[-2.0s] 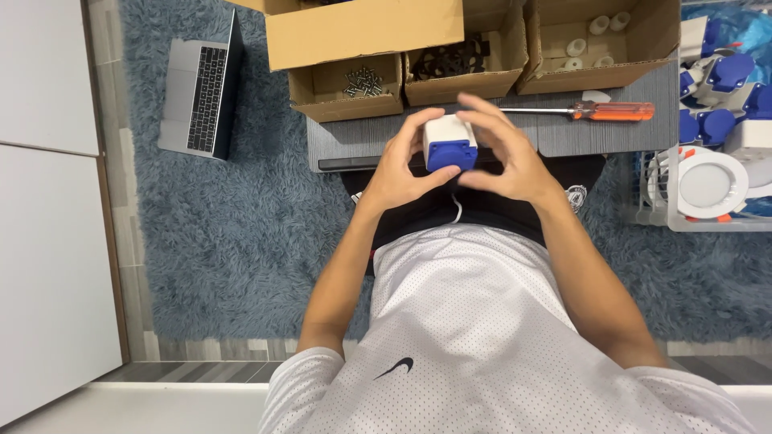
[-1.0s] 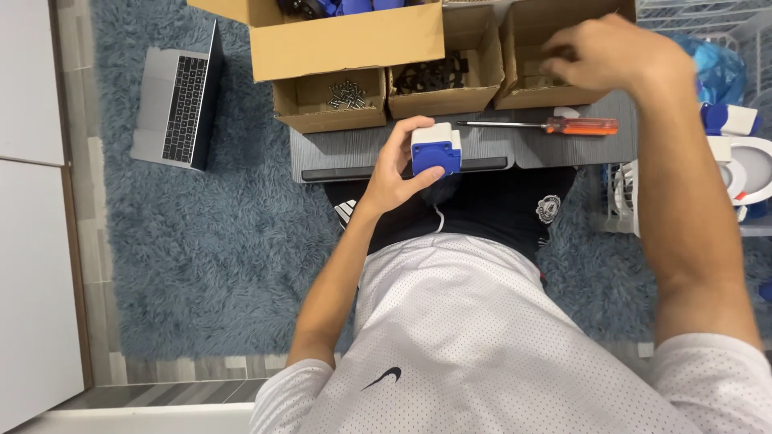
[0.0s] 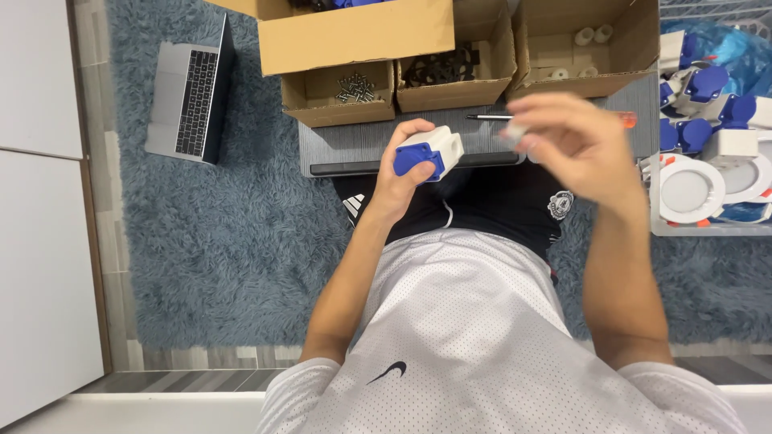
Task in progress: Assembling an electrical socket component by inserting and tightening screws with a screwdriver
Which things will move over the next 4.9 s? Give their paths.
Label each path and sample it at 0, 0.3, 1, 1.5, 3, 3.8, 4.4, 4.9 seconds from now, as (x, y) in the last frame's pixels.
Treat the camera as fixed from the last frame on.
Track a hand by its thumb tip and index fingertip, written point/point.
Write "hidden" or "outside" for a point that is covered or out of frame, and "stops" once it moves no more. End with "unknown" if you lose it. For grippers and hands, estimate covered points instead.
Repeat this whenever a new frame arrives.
blue and white electrical socket: (428, 154) (429, 156) (433, 162) (436, 165) (445, 184) (470, 210) (466, 194) (452, 140)
orange-handled screwdriver: (497, 117) (497, 117) (497, 117) (497, 117) (497, 117) (497, 117) (497, 117) (570, 119)
small white round grommet: (514, 130) (479, 154) (467, 158) (470, 162) (470, 180) hidden hidden hidden
left hand: (432, 165)/(429, 129) (437, 170)/(429, 130) (451, 188)/(435, 134) (457, 196)/(436, 139) (466, 218)/(448, 160) (480, 230)/(493, 197) (486, 220)/(484, 176) (476, 162)/(440, 115)
right hand: (522, 136)/(515, 122) (477, 165)/(480, 141) (472, 162)/(469, 154) (471, 167)/(471, 157) (469, 187)/(466, 169) (480, 164)/(478, 204) (494, 166)/(477, 187) (587, 136)/(612, 107)

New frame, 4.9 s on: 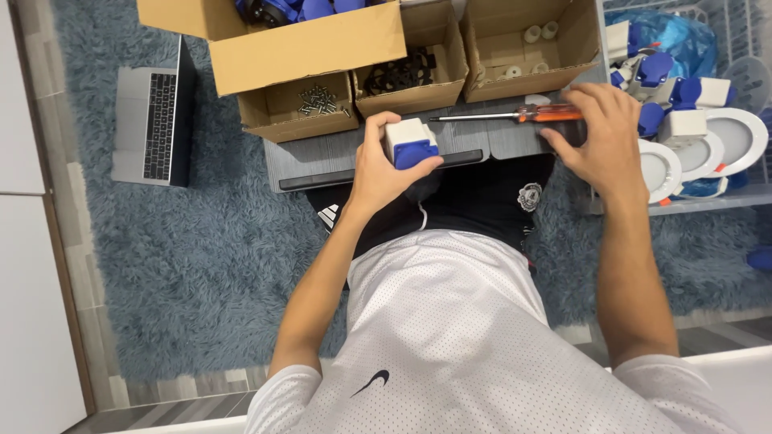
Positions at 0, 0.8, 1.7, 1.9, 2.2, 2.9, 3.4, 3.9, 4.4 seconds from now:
orange-handled screwdriver: (521, 115) (501, 90) (342, 85) (352, 83) (418, 79) (474, 108) (484, 103) (428, 107) (407, 105)
small metal screw: hidden hidden hidden (285, 87) (308, 101) (348, 148) (394, 157) (398, 151) (397, 150)
left hand: (438, 163)/(399, 120) (430, 139)/(399, 128) (413, 133)/(397, 121) (415, 141)/(389, 119) (359, 150)/(344, 132) (355, 149)/(348, 144) (405, 160)/(400, 156) (435, 152)/(419, 110) (433, 149)/(419, 111)
right hand: (544, 128)/(563, 98) (582, 89)/(598, 72) (369, 94)/(360, 66) (403, 76)/(412, 54) (488, 57)/(516, 37) (571, 70)/(578, 33) (532, 65)/(517, 52) (474, 74)/(490, 13) (457, 89)/(439, 10)

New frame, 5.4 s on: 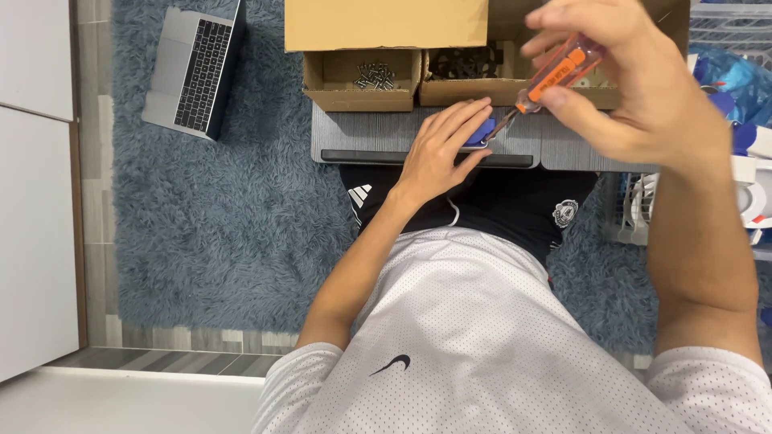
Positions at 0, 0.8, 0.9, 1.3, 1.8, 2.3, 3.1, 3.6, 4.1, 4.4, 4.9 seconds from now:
right hand: (540, 88)/(551, 22) (513, 100)/(557, 18) (543, 98)/(553, 15) (519, 91)/(551, 23) (538, 94)/(550, 26) (515, 89)/(540, 30) (523, 96)/(535, 15) (513, 114)/(532, 32) (506, 95)/(527, 38) (492, 111)/(531, 38) (518, 112)/(516, 42)

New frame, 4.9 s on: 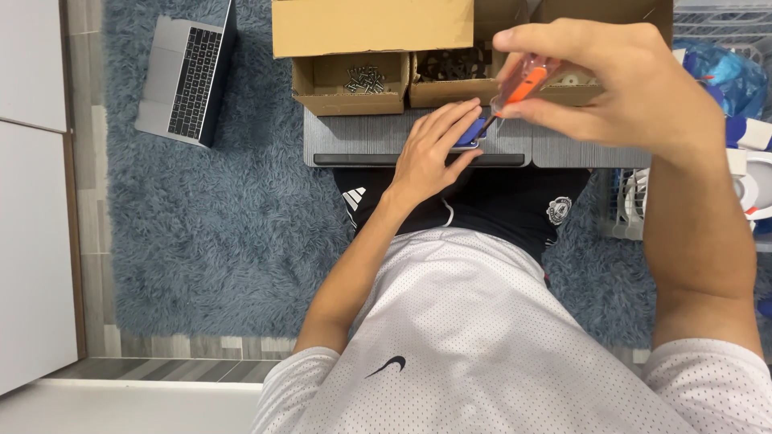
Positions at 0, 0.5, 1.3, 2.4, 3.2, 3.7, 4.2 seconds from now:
blue and white electrical socket: (469, 134) (469, 134) (468, 133) (453, 138) stops
orange-handled screwdriver: (507, 96) (504, 93) (507, 104) (412, 66) (415, 67) (473, 77) (552, 94)
small metal screw: hidden hidden hidden hidden hidden (366, 75) (403, 92)
left hand: (481, 151)/(479, 109) (480, 150)/(477, 111) (478, 152)/(476, 111) (477, 154)/(469, 121) (477, 153)/(468, 123) (474, 153)/(461, 114) (400, 107)/(387, 83)
right hand: (502, 110)/(496, 41) (483, 99)/(497, 40) (493, 117)/(523, 44) (420, 75)/(425, 50) (421, 78)/(421, 52) (499, 83)/(537, 67) (602, 101)/(661, 88)

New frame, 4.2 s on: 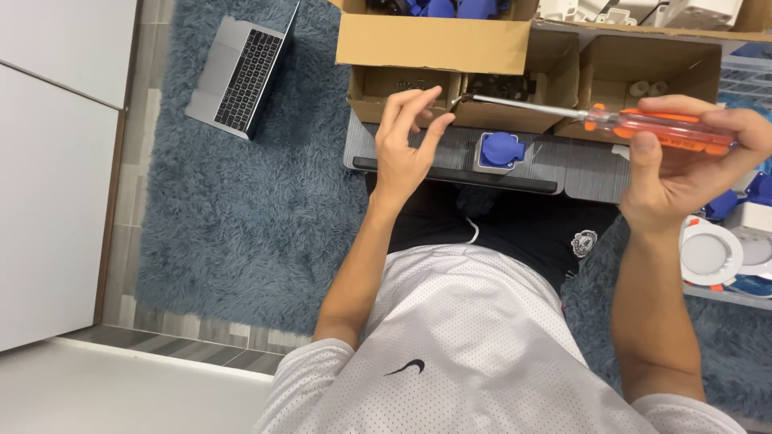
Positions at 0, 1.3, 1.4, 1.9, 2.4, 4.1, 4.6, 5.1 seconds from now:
orange-handled screwdriver: (600, 118) (627, 145) (627, 145) (628, 131) (616, 76) hidden (570, 76) (568, 78)
small metal screw: (456, 101) (460, 134) (460, 135) (489, 133) (524, 130) hidden (516, 131) (517, 133)
left hand: (447, 117)/(439, 93) (449, 141)/(455, 131) (450, 142)/(456, 132) (505, 171)/(504, 144) (518, 175)/(503, 128) (512, 169)/(504, 129) stops
right hand: (648, 129)/(708, 122) (705, 149)/(752, 119) (705, 149)/(753, 119) (689, 109)/(741, 66) (653, 39)/outside unknown

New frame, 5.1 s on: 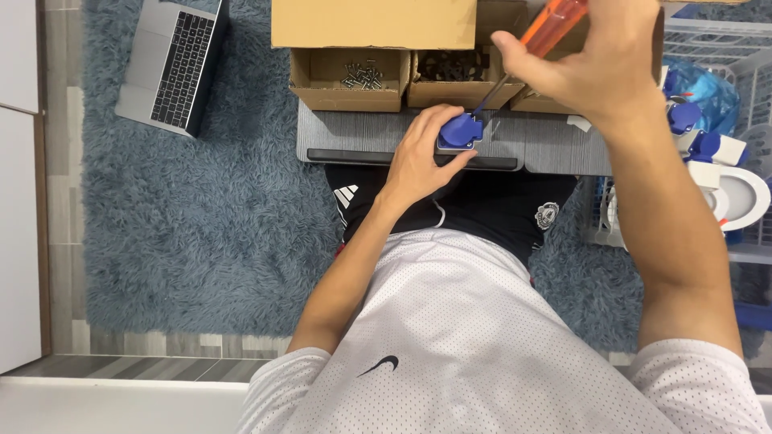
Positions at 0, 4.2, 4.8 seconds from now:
right hand: (495, 29)/outside (500, 52)/(535, 36) (505, 52)/(543, 18)

